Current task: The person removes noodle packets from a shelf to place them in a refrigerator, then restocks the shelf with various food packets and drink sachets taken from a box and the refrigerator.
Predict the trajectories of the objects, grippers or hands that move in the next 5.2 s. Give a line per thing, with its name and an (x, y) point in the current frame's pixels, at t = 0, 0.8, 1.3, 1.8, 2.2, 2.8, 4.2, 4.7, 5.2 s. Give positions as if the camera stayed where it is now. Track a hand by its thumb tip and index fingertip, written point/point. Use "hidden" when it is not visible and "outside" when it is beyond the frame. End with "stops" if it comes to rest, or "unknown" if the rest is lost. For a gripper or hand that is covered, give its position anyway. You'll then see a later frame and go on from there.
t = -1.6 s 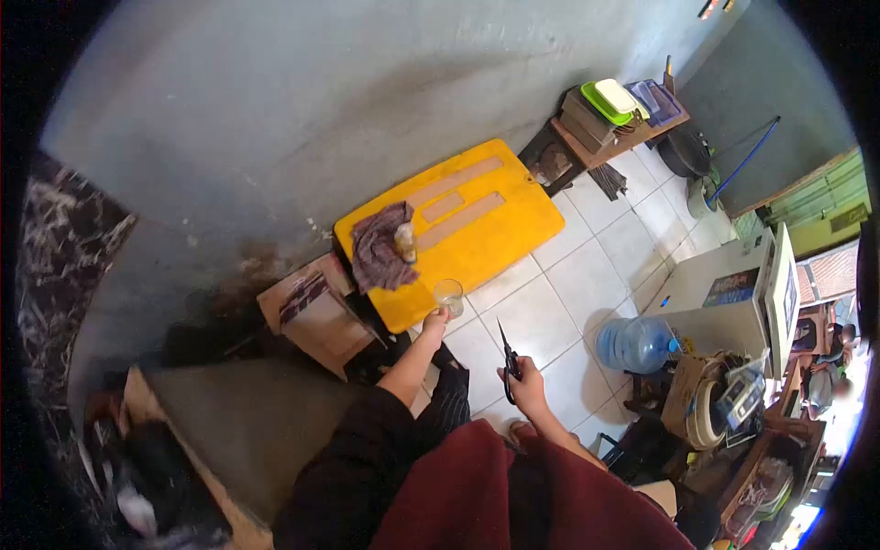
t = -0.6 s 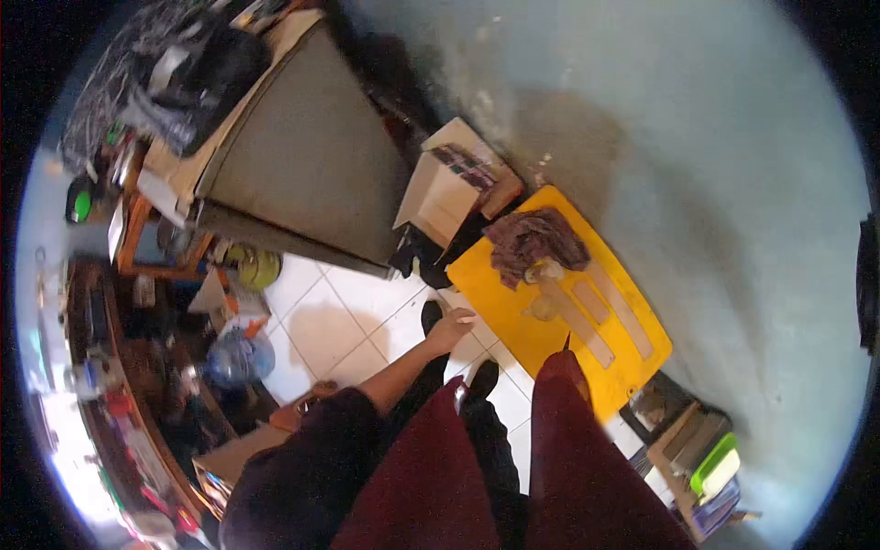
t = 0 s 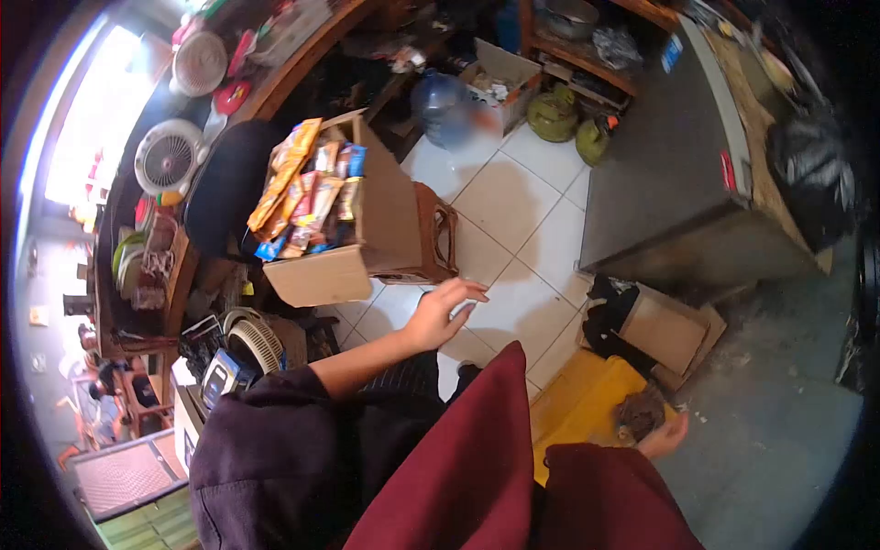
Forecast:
bunch of yellow and assorted drink sachets: (303, 192) (274, 160) (283, 165) (283, 176) (285, 184) (270, 200) (290, 177) (287, 180) (281, 178)
left hand: (470, 308)/(480, 300) (295, 203)/(282, 170) (271, 210)/(259, 178) (281, 225)/(272, 198) (286, 217)/(268, 202) (296, 247)/(266, 234) (299, 207)/(286, 210) (277, 198)/(291, 209) (264, 198)/(279, 206)
right hand: (675, 416)/(684, 414) (293, 217)/(301, 192) (318, 190)/(335, 152) (289, 191)/(305, 162) (319, 151)/(343, 126) (300, 190)/(294, 179) (323, 207)/(287, 198) (326, 185)/(294, 186) (306, 217)/(272, 194)

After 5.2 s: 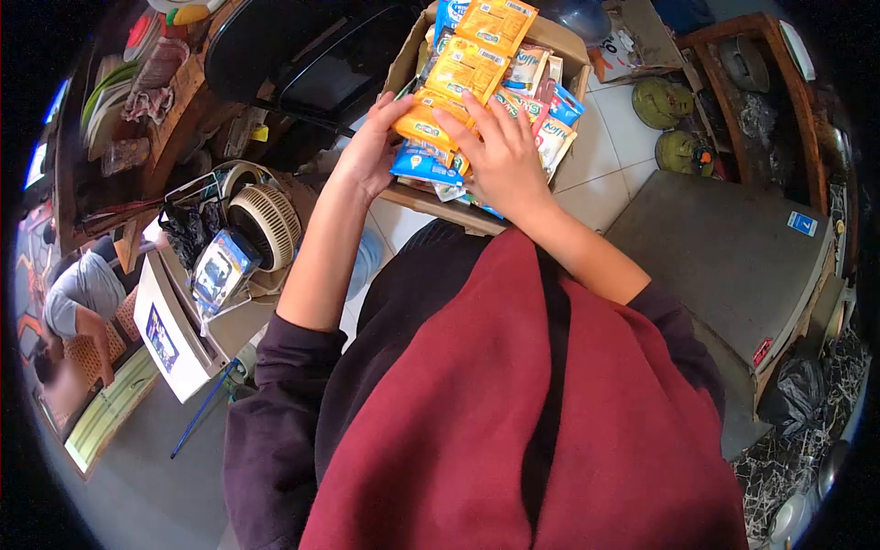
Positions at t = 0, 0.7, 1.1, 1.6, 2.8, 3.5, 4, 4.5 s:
bunch of yellow and assorted drink sachets: (467, 96) (471, 87) (467, 91) (469, 81) (470, 76) (471, 69) (500, 94) (522, 73)
left hand: (408, 98)/(403, 97) (425, 157)/(418, 136) (416, 161)/(419, 157) (387, 106)/(408, 118) (463, 155)/(465, 141) (431, 118)/(464, 121) (469, 135)/(468, 120) (495, 138)/(463, 103)
right hand: (467, 163)/(442, 114) (491, 144)/(457, 91) (493, 144)/(459, 96) (470, 159)/(457, 90) (483, 137)/(463, 75) (482, 138)/(464, 78) (510, 168)/(518, 115) (540, 156)/(562, 93)

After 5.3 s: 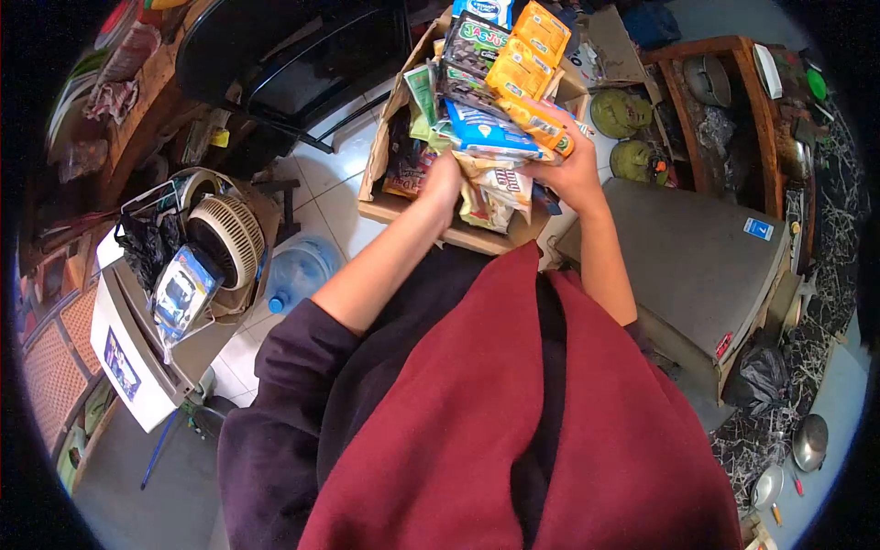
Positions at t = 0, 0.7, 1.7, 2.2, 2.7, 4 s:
bunch of yellow and assorted drink sachets: (498, 96) (497, 82) (506, 77) (466, 131) (464, 113) (465, 167)
left hand: (459, 143)/(486, 148) (416, 154)/(452, 154) (473, 124)/(481, 132) (375, 209)/(350, 203) (476, 206)/(489, 134) (473, 166)/(486, 125)
right hand: (520, 166)/(530, 108) (522, 157)/(533, 96) (528, 126)/(534, 69) (458, 219)/(451, 174) (504, 84)/(550, 81) (501, 87)/(483, 79)

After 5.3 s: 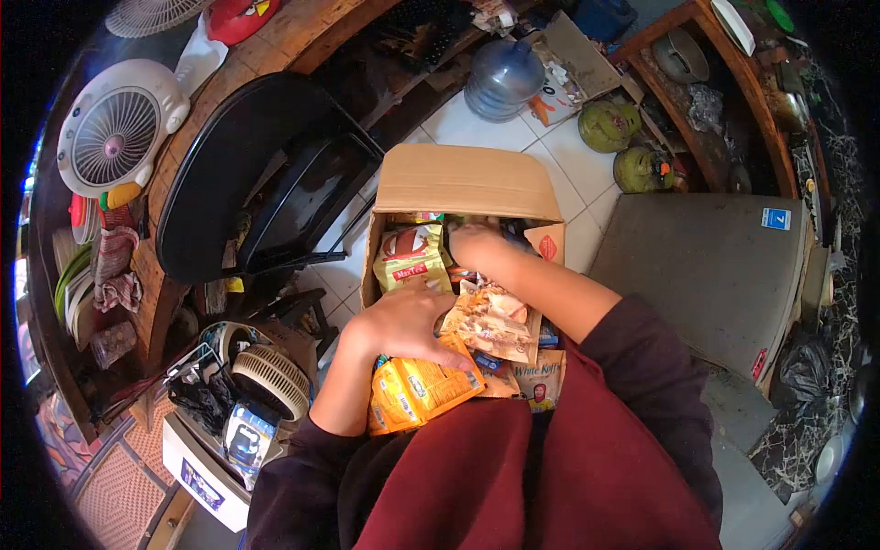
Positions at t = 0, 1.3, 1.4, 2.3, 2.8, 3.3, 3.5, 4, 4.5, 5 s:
bunch of yellow and assorted drink sachets: (447, 357) (445, 371) (441, 375) (443, 384) (445, 378) (456, 315) (454, 317) (449, 295) (441, 286) (427, 287)
left hand: (461, 369)/(453, 305) (461, 357)/(437, 310) (461, 362)/(439, 316) (470, 377)/(446, 329) (472, 363)/(449, 317) (471, 249)/(466, 234) (462, 261)/(434, 208) (450, 345)/(416, 284) (423, 332)/(414, 285) (408, 321)/(388, 273)
right hand: (467, 241)/(461, 210) (447, 260)/(432, 244) (453, 269)/(441, 257) (471, 289)/(486, 272) (456, 264)/(467, 245) (525, 386)/(548, 371) (510, 380)/(535, 372) (481, 348)/(500, 325) (490, 306)/(502, 298) (453, 329)/(475, 298)

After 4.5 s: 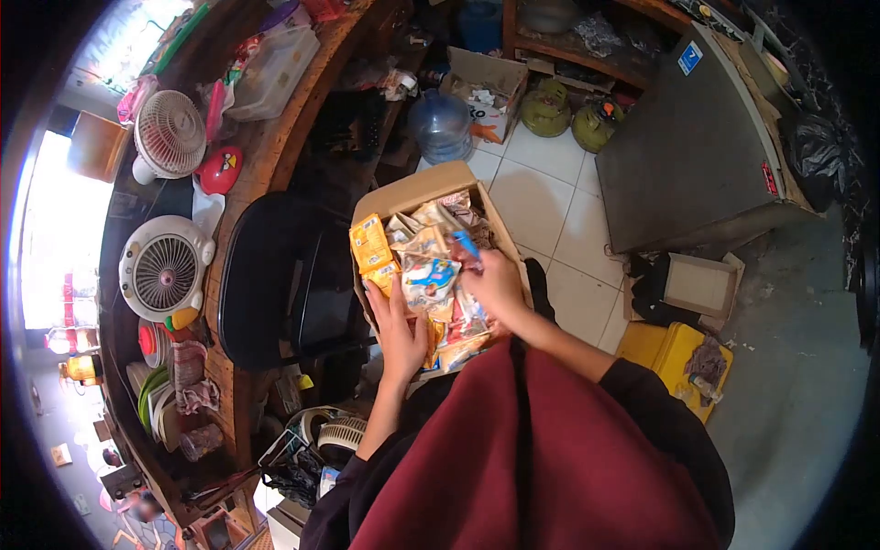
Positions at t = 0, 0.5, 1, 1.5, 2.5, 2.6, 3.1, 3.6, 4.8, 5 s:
bunch of yellow and assorted drink sachets: (415, 272) (402, 277) (401, 276) (423, 276) (387, 266) (388, 267) (402, 279) (403, 270) (415, 274) (416, 270)
left hand: (420, 313)/(389, 275) (411, 315)/(376, 281) (409, 307)/(377, 276) (420, 317)/(410, 286) (403, 276)/(352, 249) (396, 279)/(353, 248) (400, 287)/(359, 252) (391, 268)/(348, 241) (419, 253)/(370, 204) (417, 251)/(370, 206)
right hand: (466, 273)/(475, 265) (432, 294)/(438, 266) (444, 282)/(442, 261) (470, 265)/(505, 233) (410, 322)/(416, 295) (404, 323)/(417, 287) (453, 259)/(478, 251) (446, 289)/(455, 291) (473, 257)/(469, 253) (465, 271)/(479, 247)

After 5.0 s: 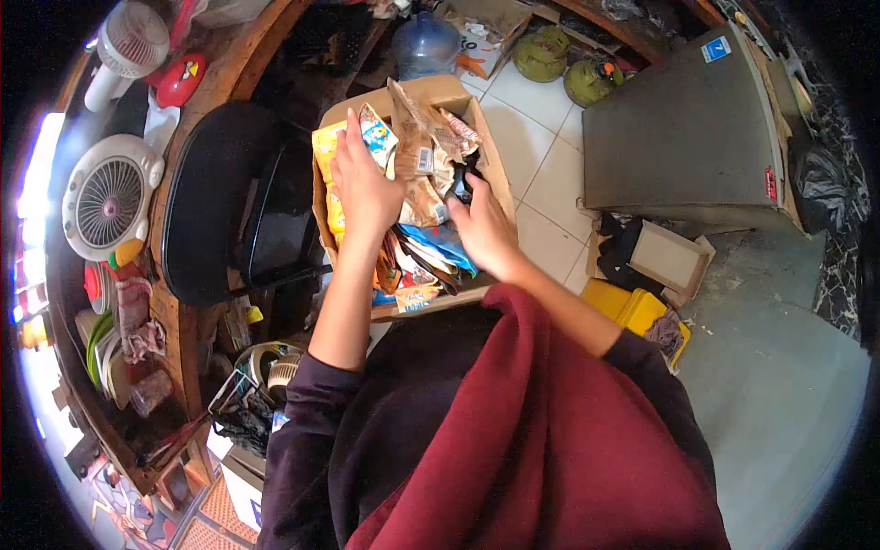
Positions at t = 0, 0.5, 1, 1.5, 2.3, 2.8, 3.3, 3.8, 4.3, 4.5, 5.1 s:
bunch of yellow and assorted drink sachets: (392, 192) (417, 179) (426, 220) (426, 220) (426, 220) (426, 220) (426, 220) (426, 220) (426, 220) hidden hidden
gray refrigerator door: (670, 137) (670, 137) (670, 137) (670, 137) (698, 141) (689, 154) (642, 183) (619, 238) (609, 289) stops
left hand: (397, 171)/(349, 112) (459, 173)/(422, 125) (628, 301)/(636, 256) (638, 276)/(632, 237) (740, 40)/(745, 41) (740, 41)/(741, 41) (670, 18)/(674, 31) (658, 59)/(660, 69) (659, 92)/(660, 96) (668, 117)/(670, 119) (680, 143)/(675, 143)
right hand: (450, 200)/(467, 175) (491, 240)/(491, 211) (615, 386)/(633, 363) (636, 314)/(646, 291) (742, 40)/(745, 43) (743, 45)/(747, 52) (675, 43)/(709, 82) (687, 166)/(713, 189) (687, 135)/(691, 144) (654, 130)/(659, 132) (667, 144)/(672, 145)

